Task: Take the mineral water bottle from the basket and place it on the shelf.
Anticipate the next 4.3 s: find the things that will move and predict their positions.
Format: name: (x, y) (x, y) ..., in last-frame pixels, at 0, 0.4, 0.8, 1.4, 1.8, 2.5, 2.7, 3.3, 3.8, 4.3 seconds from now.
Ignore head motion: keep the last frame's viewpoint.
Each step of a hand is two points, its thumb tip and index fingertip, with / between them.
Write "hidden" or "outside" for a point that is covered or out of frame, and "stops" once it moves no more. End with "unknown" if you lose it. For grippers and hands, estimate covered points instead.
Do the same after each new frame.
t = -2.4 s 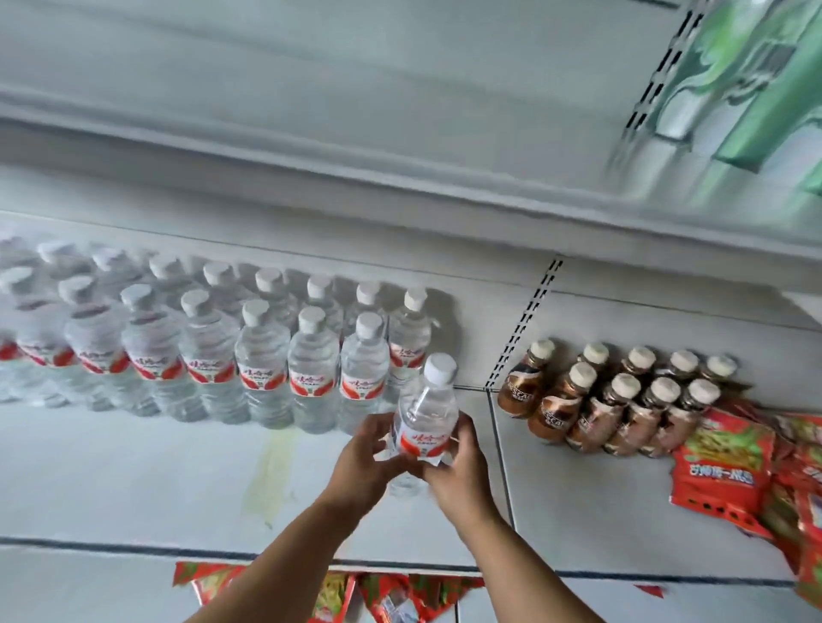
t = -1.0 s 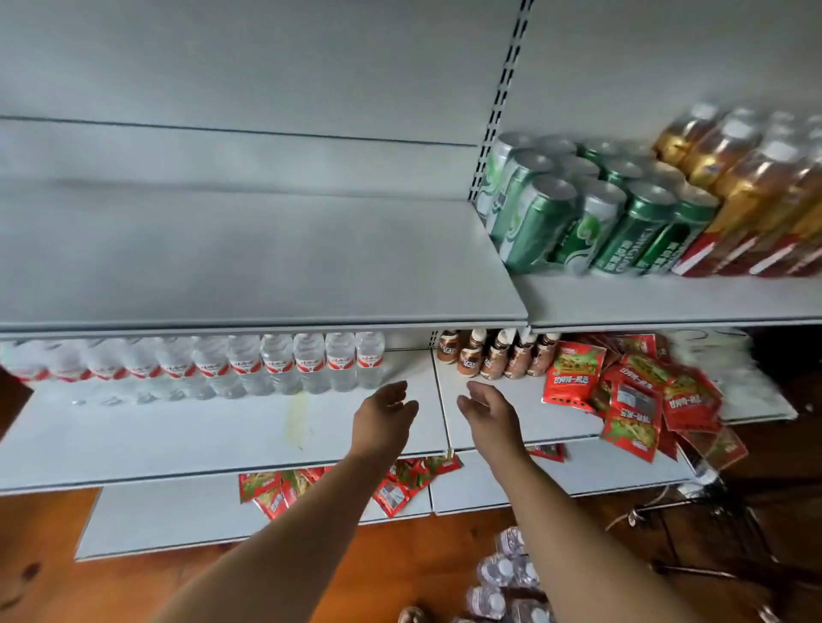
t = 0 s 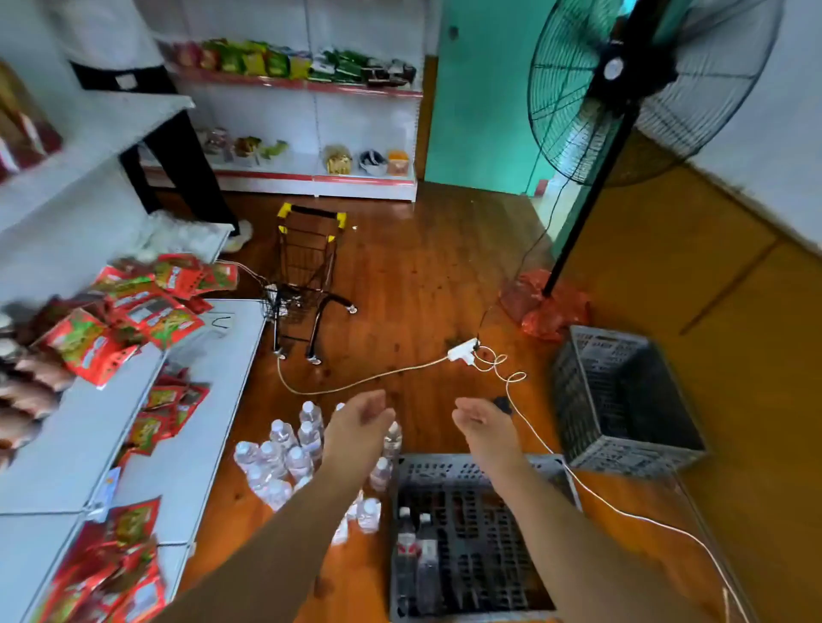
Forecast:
red-label water bottle: (428, 565) (428, 565) (428, 565) (430, 557) (433, 559) (482, 481) (503, 438) (405, 374) outside outside
left hand: (390, 407)/(385, 391) (474, 417)/(468, 408) (451, 488)/(440, 493) (432, 568)/(429, 560) (429, 572)/(433, 557) (476, 489)/(470, 478) (513, 443)/(507, 430) (443, 377)/(384, 364) outside outside
right hand: (453, 407)/(451, 397) (505, 438)/(503, 437) (472, 514)/(473, 517) (439, 568)/(440, 567) (439, 568)/(432, 565) (488, 496)/(484, 488) (515, 443)/(499, 448) (418, 377)/(401, 368) (40, 560)/outside outside

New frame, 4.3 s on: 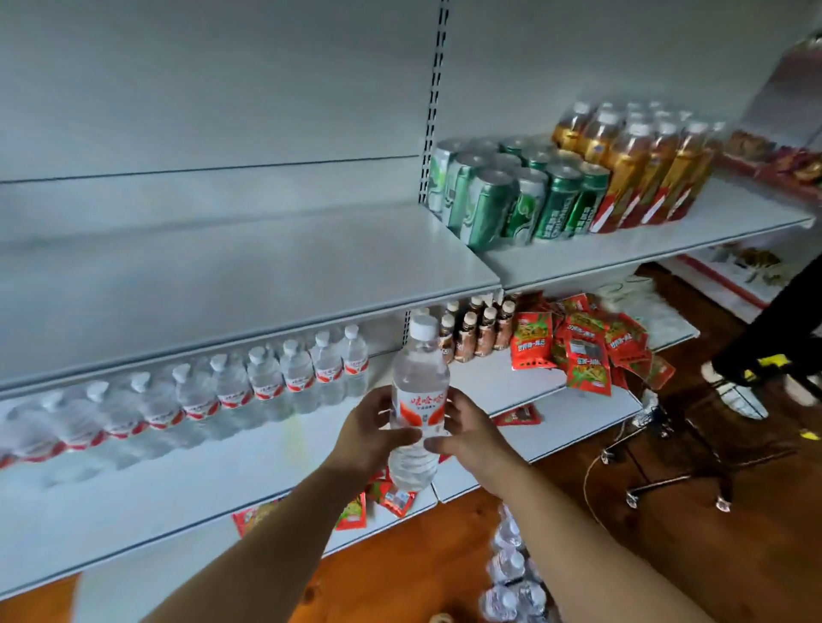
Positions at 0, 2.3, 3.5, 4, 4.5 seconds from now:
red-label water bottle: (419, 405) (375, 340) stops
left hand: (422, 439)/(409, 395) (380, 353)/(377, 350) outside outside outside
right hand: (420, 445)/(427, 391) (389, 354)/(393, 341) outside outside outside

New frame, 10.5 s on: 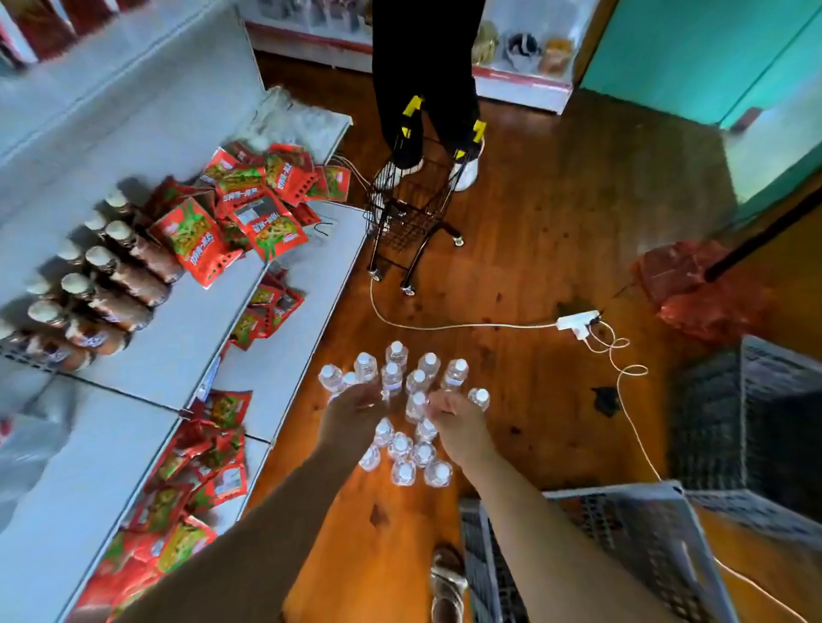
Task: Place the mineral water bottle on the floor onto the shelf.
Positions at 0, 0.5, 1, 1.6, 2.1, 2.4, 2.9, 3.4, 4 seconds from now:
white-label water bottle: (403, 473) (403, 473) (403, 473) (402, 476) (394, 489) (367, 484) outside hidden hidden
left hand: (387, 400)/(391, 392) (347, 525)/(345, 510) (381, 506)/(377, 480) (401, 486)/(399, 458) (389, 496)/(391, 474) (362, 493)/(360, 463) outside unknown
right hand: (425, 401)/(424, 395) (393, 523)/(404, 511) (400, 503)/(414, 481) (399, 482)/(412, 462) (396, 494)/(405, 473) (364, 487)/(377, 460) outside unknown

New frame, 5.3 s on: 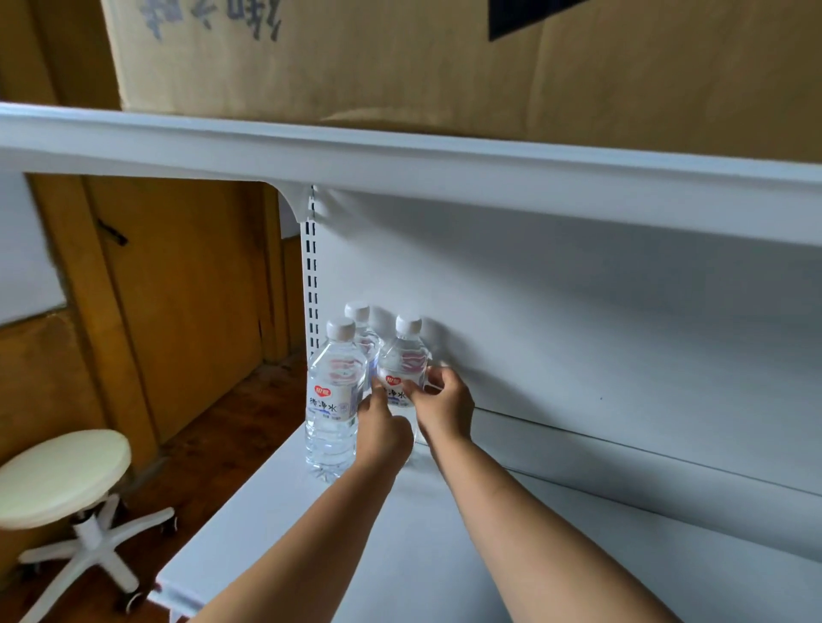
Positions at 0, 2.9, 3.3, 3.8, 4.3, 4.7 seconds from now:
white-label water bottle: hidden hidden hidden hidden outside (431, 464)

